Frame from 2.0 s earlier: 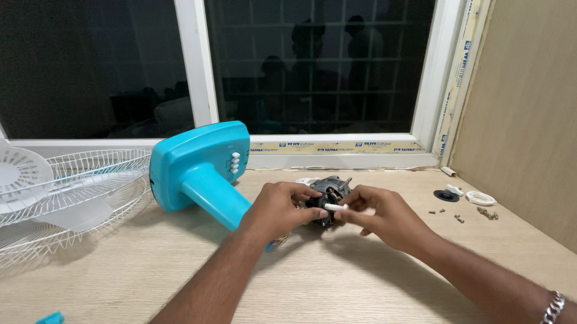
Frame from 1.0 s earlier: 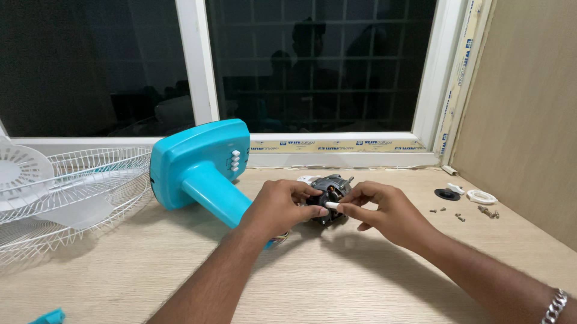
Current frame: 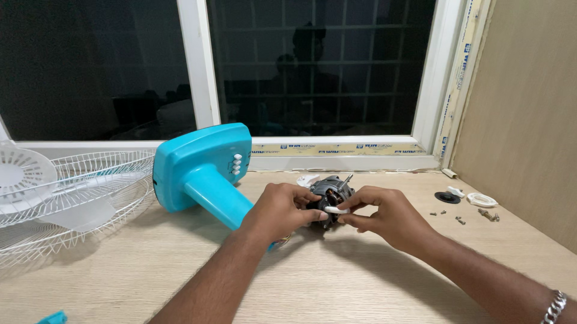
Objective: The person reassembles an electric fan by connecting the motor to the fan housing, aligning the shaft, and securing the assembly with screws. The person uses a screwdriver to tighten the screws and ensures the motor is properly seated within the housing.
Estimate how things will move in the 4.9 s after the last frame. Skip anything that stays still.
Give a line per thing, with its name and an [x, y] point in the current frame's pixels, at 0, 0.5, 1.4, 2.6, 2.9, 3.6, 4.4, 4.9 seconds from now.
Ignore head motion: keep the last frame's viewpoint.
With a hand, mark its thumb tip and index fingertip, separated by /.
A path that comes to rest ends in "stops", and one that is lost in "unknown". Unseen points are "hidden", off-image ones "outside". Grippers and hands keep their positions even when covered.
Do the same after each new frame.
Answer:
fan motor with white bracket: [329, 201] [327, 199] [328, 201] [354, 215] [355, 215] [349, 217] [336, 218] [345, 206]
white plastic oscillation pin: [336, 210] [338, 205] hidden hidden hidden hidden hidden [386, 207]
left hand: [324, 219]/[313, 203] [279, 153]/[287, 156] [238, 191]/[225, 196] [281, 232]/[296, 204] [286, 232]/[303, 216] [260, 262]/[281, 231] [276, 236]/[285, 225] [265, 246]/[273, 202]
right hand: [345, 220]/[339, 208] [341, 216]/[340, 198] [316, 207]/[323, 176] [362, 245]/[349, 185] [367, 245]/[348, 186] [349, 239]/[338, 190] [314, 239]/[320, 205] [310, 232]/[300, 225]

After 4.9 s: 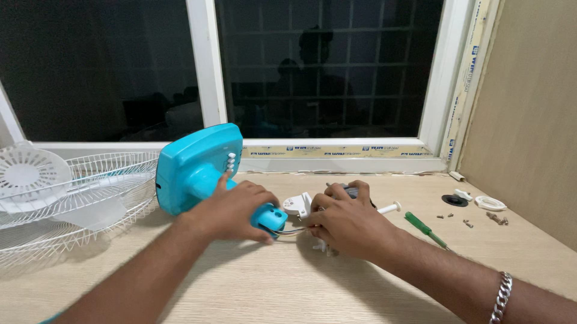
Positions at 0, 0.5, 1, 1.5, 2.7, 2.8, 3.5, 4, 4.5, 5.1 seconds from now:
turquoise fan base with neck: [206, 179] [203, 185] [203, 196] [205, 193] [200, 193] stops
fan motor with white bracket: [347, 209] [343, 211] [348, 221] [350, 215] [352, 214] [353, 214] [352, 213] [357, 214] [352, 218] [381, 225]
white plastic oscillation pin: [389, 209] [389, 209] hidden hidden [385, 213] [386, 213] [377, 218] hidden hidden hidden
left hand: [269, 248]/[277, 205] [279, 241]/[280, 202] [285, 253]/[285, 211] [318, 247]/[309, 207] [297, 233]/[300, 232] [297, 234]/[300, 234] [299, 236]/[309, 226] [304, 210]/[301, 182] [298, 225]/[290, 208] [323, 207]/[320, 178]
right hand: [313, 234]/[304, 227] [304, 232]/[309, 227] [311, 213]/[317, 206] [341, 176]/[337, 182] [378, 197]/[395, 227] [378, 196]/[396, 226] [377, 210]/[392, 233] [370, 200]/[381, 189] [329, 226]/[327, 186] [358, 226]/[354, 194]

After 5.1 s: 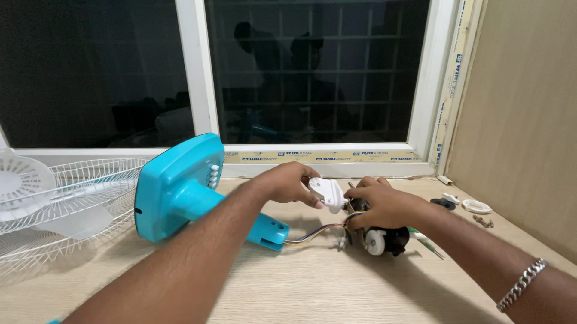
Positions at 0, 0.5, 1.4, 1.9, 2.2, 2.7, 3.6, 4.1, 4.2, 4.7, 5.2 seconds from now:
turquoise fan base with neck: [191, 195] [200, 194] [197, 201] [207, 204] [204, 203] [176, 206] [212, 191] [212, 193] [211, 192] [209, 192] [205, 191]
white plastic oscillation pin: hidden hidden hidden hidden hidden hidden hidden [421, 235] [421, 235] [419, 238] [413, 244]
left hand: [318, 209]/[315, 180] [232, 199]/[217, 214] [252, 204]/[255, 214] [265, 208]/[276, 217] [263, 207]/[267, 218] [244, 199]/[234, 208] [288, 191]/[284, 199] [289, 197]/[285, 204] [290, 198]/[286, 203] [286, 197]/[282, 200] [281, 190]/[279, 193]
right hand: [353, 228]/[349, 196] [352, 241]/[343, 208] [316, 240]/[324, 234] [324, 212]/[322, 195] [337, 234]/[338, 214] [328, 232]/[335, 210] [333, 227]/[343, 204] [374, 171]/[383, 177] [367, 186]/[375, 198] [362, 199]/[363, 203] [362, 199]/[362, 212]

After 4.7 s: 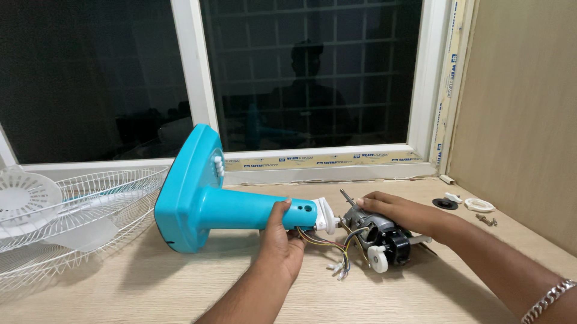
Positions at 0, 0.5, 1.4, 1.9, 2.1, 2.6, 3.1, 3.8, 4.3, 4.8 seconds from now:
turquoise fan base with neck: [209, 199] [205, 198] [193, 198] [184, 202] [184, 203] stops
fan motor with white bracket: [376, 234] [371, 234] [366, 228] [373, 232] [376, 227] [374, 221] stops
white plastic oscillation pin: [418, 239] [413, 245] [407, 244] [414, 244] [419, 240] [412, 239] [412, 240] [409, 241] stops
left hand: [286, 202]/[282, 205] [281, 195]/[279, 198] [278, 196]/[280, 184] [268, 199]/[261, 201] [259, 204]/[245, 211] [255, 204]/[228, 214] [317, 218]/[329, 176] [324, 213]/[328, 172] [325, 194]/[320, 177] [316, 188]/[320, 173]
right hand: [361, 201]/[362, 206] [361, 202]/[362, 215] [356, 198]/[356, 205] [360, 198]/[364, 208] [367, 195]/[370, 205] [368, 191]/[373, 198] stops

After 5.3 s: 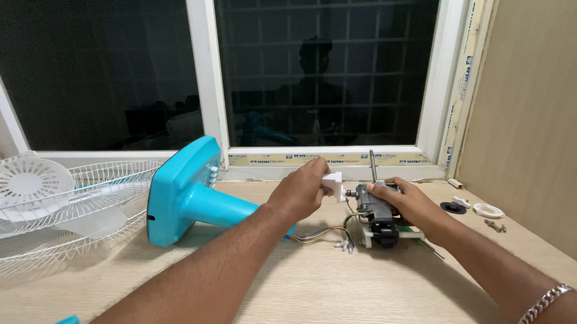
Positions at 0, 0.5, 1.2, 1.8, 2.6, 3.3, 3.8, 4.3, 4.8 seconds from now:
turquoise fan base with neck: [196, 198] [196, 198] [196, 198] [196, 198] [196, 198] [196, 200] [207, 189] stops
fan motor with white bracket: [379, 214] [377, 212] [376, 215] [378, 208] [359, 230] [363, 230] [370, 227] stops
white plastic oscillation pin: [411, 235] [409, 234] [409, 240] [411, 236] [396, 247] [401, 249] [410, 248] [399, 249] [400, 252]
left hand: [319, 188]/[322, 176] [321, 188]/[323, 180] [338, 200]/[327, 192] [337, 192]/[323, 189] [288, 233]/[268, 243] [271, 203]/[272, 215] [280, 198]/[285, 205] [290, 202]/[292, 206] [289, 203]/[295, 209]
right hand: [371, 187]/[380, 193] [369, 189]/[383, 193] [378, 184]/[376, 195] [384, 178]/[376, 189] [350, 201]/[351, 213] [356, 199]/[354, 213] [367, 193]/[359, 216] [365, 191]/[360, 204] [367, 195]/[361, 205]

